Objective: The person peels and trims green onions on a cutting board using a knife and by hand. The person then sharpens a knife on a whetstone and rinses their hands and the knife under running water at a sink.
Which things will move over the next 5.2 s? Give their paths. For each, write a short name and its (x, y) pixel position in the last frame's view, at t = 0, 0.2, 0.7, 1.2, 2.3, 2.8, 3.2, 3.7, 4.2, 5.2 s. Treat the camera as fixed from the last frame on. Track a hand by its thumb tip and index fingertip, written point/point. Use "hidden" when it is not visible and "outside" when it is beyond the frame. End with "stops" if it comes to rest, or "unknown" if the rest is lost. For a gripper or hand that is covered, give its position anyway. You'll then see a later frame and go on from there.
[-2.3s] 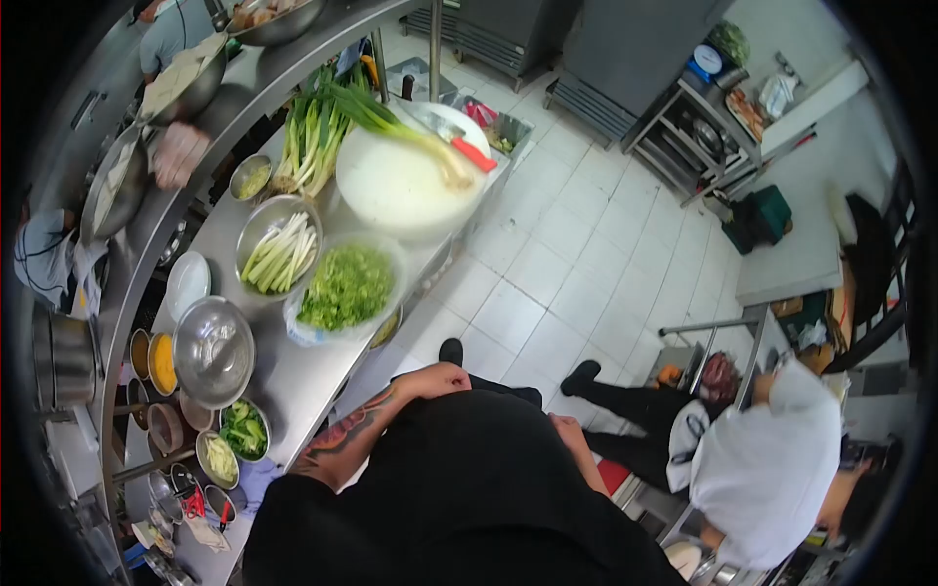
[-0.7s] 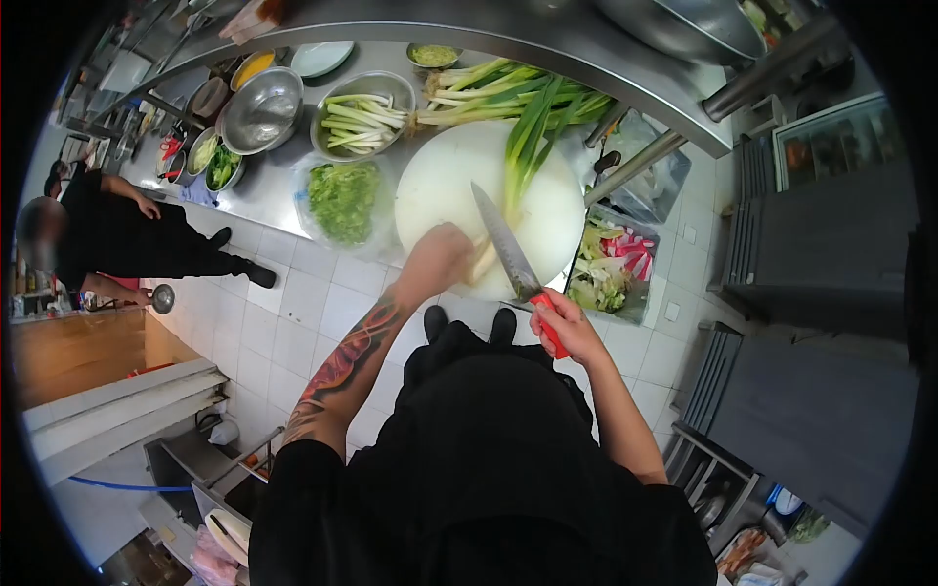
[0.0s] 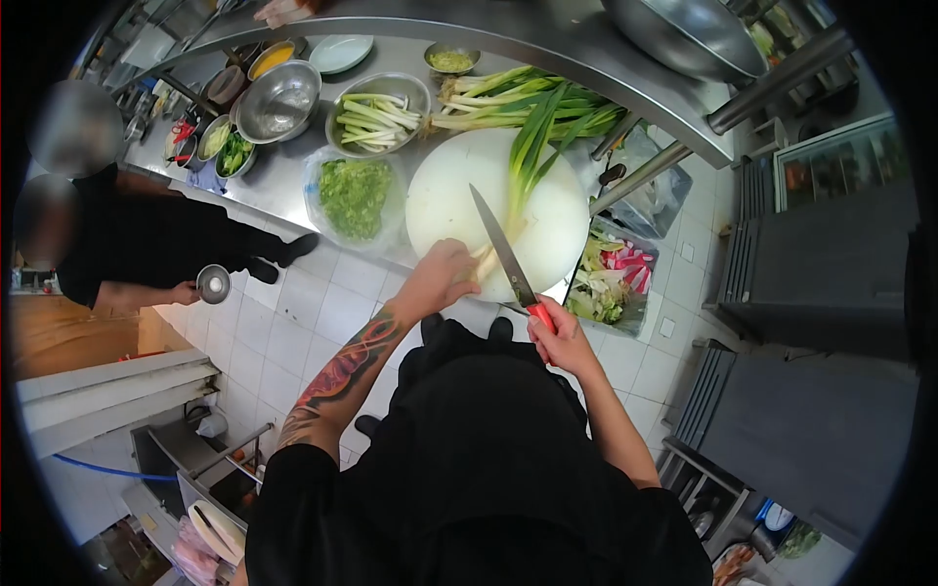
red-handled kitchen knife: (511, 264) (503, 263) (478, 258) (477, 265) (534, 257) (588, 281) (547, 270) (516, 213) (509, 265) (528, 249)
cut white green onion stalks: hidden hidden hidden hidden hidden hidden hidden hidden (407, 256) (602, 252)
left hand: (476, 288)/(475, 261) (477, 279)/(469, 261) (463, 271)/(459, 266) (459, 280)/(453, 270) (459, 317)/(455, 302) (513, 236)/(500, 193) (447, 263)/(459, 229) (445, 264)/(452, 234) (407, 262)/(412, 245) (599, 262)/(602, 252)
right hand: (531, 316)/(527, 293) (523, 316)/(523, 291) (508, 307)/(513, 290) (508, 312)/(515, 301) (547, 329)/(554, 309) (588, 339)/(591, 329) (567, 314)/(572, 300) (540, 282)/(549, 266) (548, 307)/(551, 276) (641, 260)/(630, 260)

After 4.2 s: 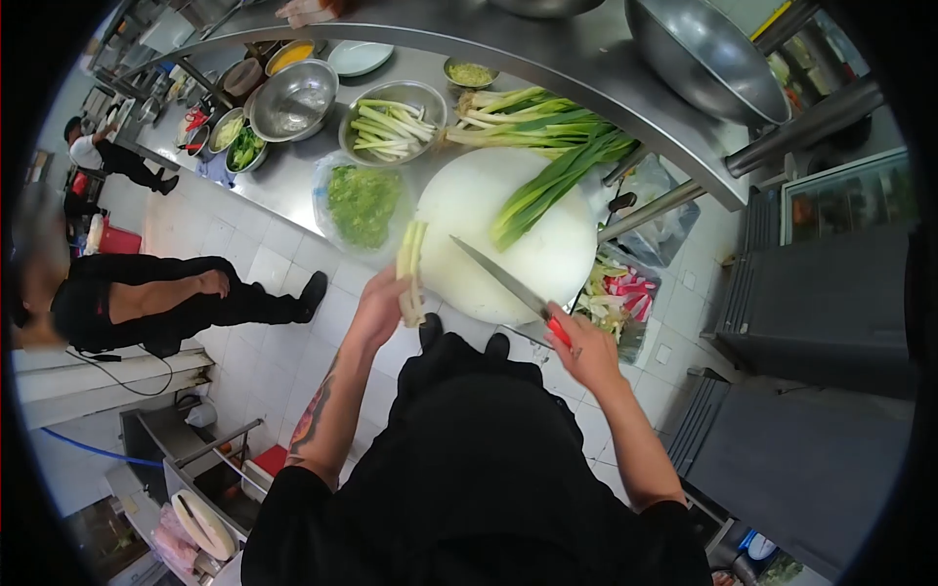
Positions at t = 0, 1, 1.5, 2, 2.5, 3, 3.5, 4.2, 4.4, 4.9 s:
red-handled kitchen knife: (513, 289) (521, 270) stops
cut white green onion stalks: (412, 271) (608, 284) (630, 288) (608, 296) (565, 243) (624, 275) (623, 278) (678, 280) (676, 279) (412, 156)
cut white green onion stalk: hidden (641, 309) (647, 301) (640, 309) (689, 324) (658, 308) (678, 317) (689, 321) (684, 321) (663, 329)
left hand: (412, 278)/(418, 261) (604, 294)/(607, 283) (621, 303)/(621, 290) (611, 282)/(619, 270) (587, 226)/(586, 228) (643, 272)/(636, 254) (630, 268)/(627, 253) (686, 287)/(690, 278) (694, 279)/(697, 275) (405, 140)/(422, 134)
right hand: (549, 334)/(554, 303) (645, 294)/(634, 292) (639, 291)/(629, 291) (629, 301)/(618, 303) (679, 312)/(673, 312) (650, 302)/(651, 298) (669, 312)/(672, 303) (686, 311)/(680, 302) (673, 315)/(673, 305) (652, 324)/(656, 316)

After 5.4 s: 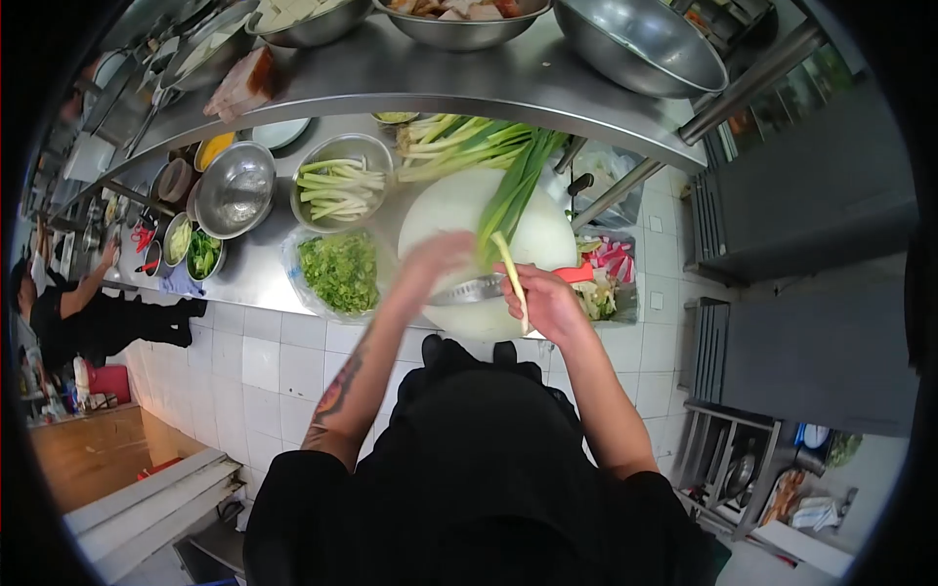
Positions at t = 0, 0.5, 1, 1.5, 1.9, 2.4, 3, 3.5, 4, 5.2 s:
red-handled kitchen knife: (491, 287) (491, 287) (491, 287) (491, 287) (510, 287) (564, 318) (551, 316) (532, 303) (591, 272) (563, 278)
small bunch of green onions: (516, 190) (516, 190) (516, 190) (516, 190) (516, 190) (513, 196) (505, 176) (496, 168) (530, 200) (523, 212)
cut white green onion stalk: (513, 278) (486, 261) (563, 267) (518, 252) (342, 186) hidden hidden hidden hidden hidden
left hand: (449, 236)/(464, 232) (471, 239)/(489, 234) (556, 243)/(563, 223) (488, 226)/(494, 213) (364, 171)/(360, 166) (486, 252)/(484, 202) (460, 227)/(464, 176) (453, 204)/(460, 175) (488, 248)/(489, 211) (428, 129)/(428, 120)
right hand: (523, 273)/(498, 262) (506, 301)/(504, 282) (613, 292)/(601, 287) (630, 262)/(630, 247) (561, 289)/(556, 264) (600, 352)/(594, 332) (583, 355)/(578, 335) (563, 336)/(560, 314) (598, 327)/(604, 305) (572, 339)/(579, 322)

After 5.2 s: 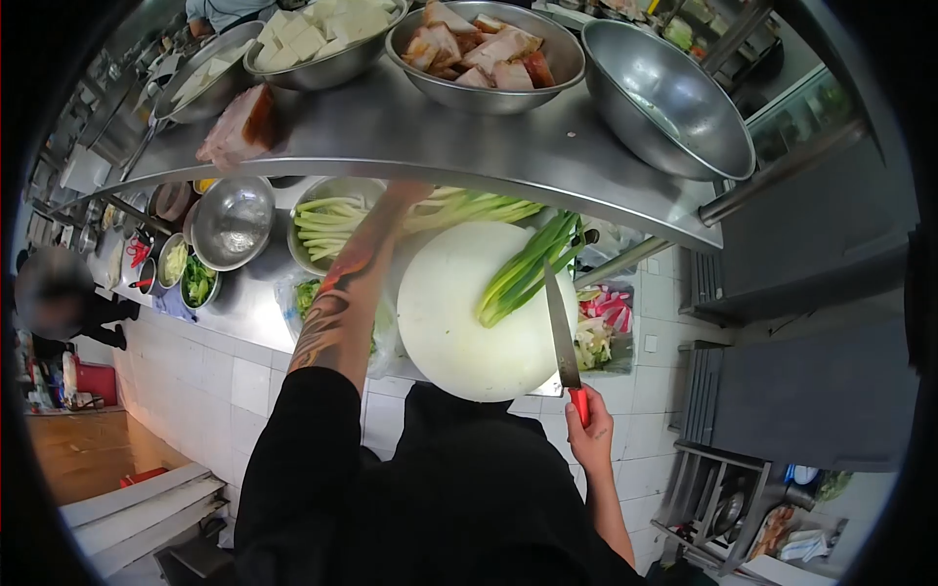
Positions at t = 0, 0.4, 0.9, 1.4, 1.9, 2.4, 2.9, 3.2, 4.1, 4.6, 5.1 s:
red-handled kitchen knife: (564, 343) (591, 361) (570, 344) (442, 388) (420, 392) (456, 410) (447, 426) (544, 350) (478, 409) (501, 416) (680, 439)
green onion: hidden hidden (485, 251) (474, 290) (454, 284) (459, 286) (457, 293) (455, 305) (464, 333) (523, 291) (523, 291)
cut white green onion stalk: hidden hidden hidden hidden hidden hidden hidden hidden hidden (391, 412) (537, 351)
left hand: (434, 174)/(435, 163) (431, 182)/(436, 170) (446, 328)/(438, 317) (434, 381)/(428, 377) (438, 382)/(434, 379) (449, 393)/(442, 395) (443, 400)/(438, 401) (519, 391)/(506, 366) (419, 403)/(435, 368) (387, 406)/(387, 385) (540, 359)/(538, 332)
right hand: (569, 402)/(577, 385) (587, 421)/(595, 404) (572, 388)/(569, 366) (487, 391)/(484, 374) (477, 393)/(475, 377) (509, 398)/(506, 379) (483, 400)/(477, 384) (575, 376)/(572, 358) (525, 402)/(528, 385) (543, 399)/(539, 375) (547, 341)/(535, 337)

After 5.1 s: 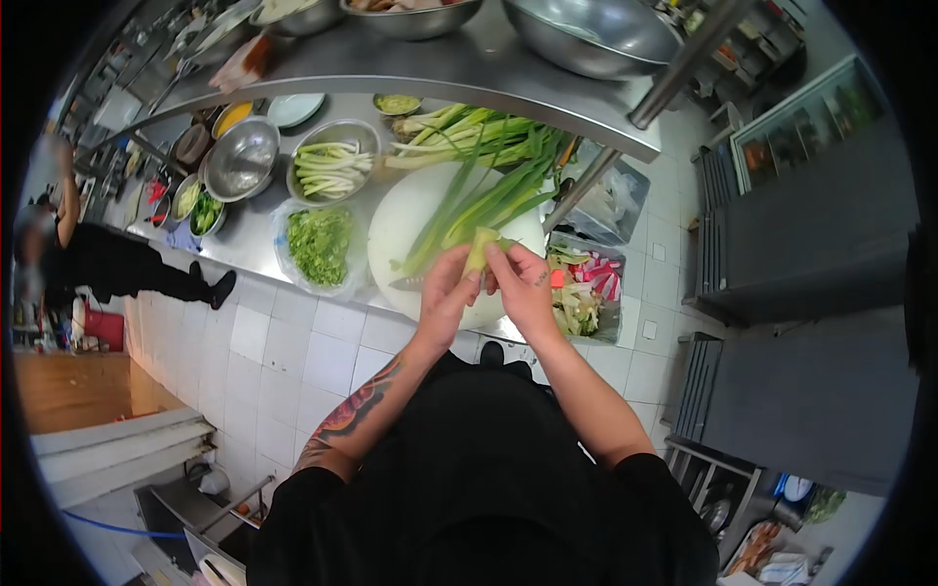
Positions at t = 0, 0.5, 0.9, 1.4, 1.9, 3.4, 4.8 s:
green onion: (443, 217) (443, 217) (443, 217) (443, 217) (443, 217) (456, 183) (487, 211)
cut white green onion stalk: (476, 261) (472, 238) (534, 248) (525, 263) (439, 232) hidden hidden
left hand: (476, 267)/(478, 242) (447, 214)/(462, 199) (539, 246)/(535, 217) (534, 262)/(531, 237) (426, 221)/(424, 206) (415, 229)/(421, 195) (428, 123)/(429, 111)
right hand: (486, 251)/(477, 250) (631, 273)/(624, 271) (544, 274)/(544, 255) (545, 271)/(536, 285) (616, 292)/(630, 284) (571, 345)/(573, 338) (574, 382)/(576, 375)

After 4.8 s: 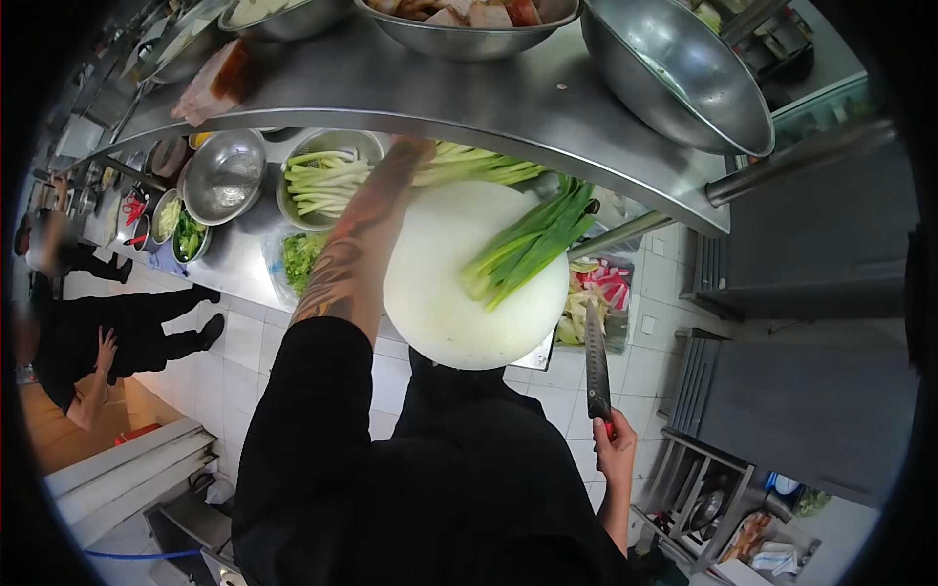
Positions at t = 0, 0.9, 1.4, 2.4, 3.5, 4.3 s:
red-handled kitchen knife: (598, 374) (588, 345) (503, 318) (411, 330) (467, 300) (480, 308)
green onion: hidden (481, 169) (444, 262) (440, 246) (443, 259) (438, 292)
left hand: (436, 128)/(436, 114) (422, 199)/(422, 184) (418, 328)/(409, 314) (423, 359)/(419, 361) (392, 347)/(391, 347) (385, 366)/(379, 357)
right hand: (596, 416)/(597, 408) (588, 394)/(589, 371) (534, 367)/(529, 340) (461, 350)/(459, 333) (515, 367)/(517, 342) (516, 373)/(520, 350)

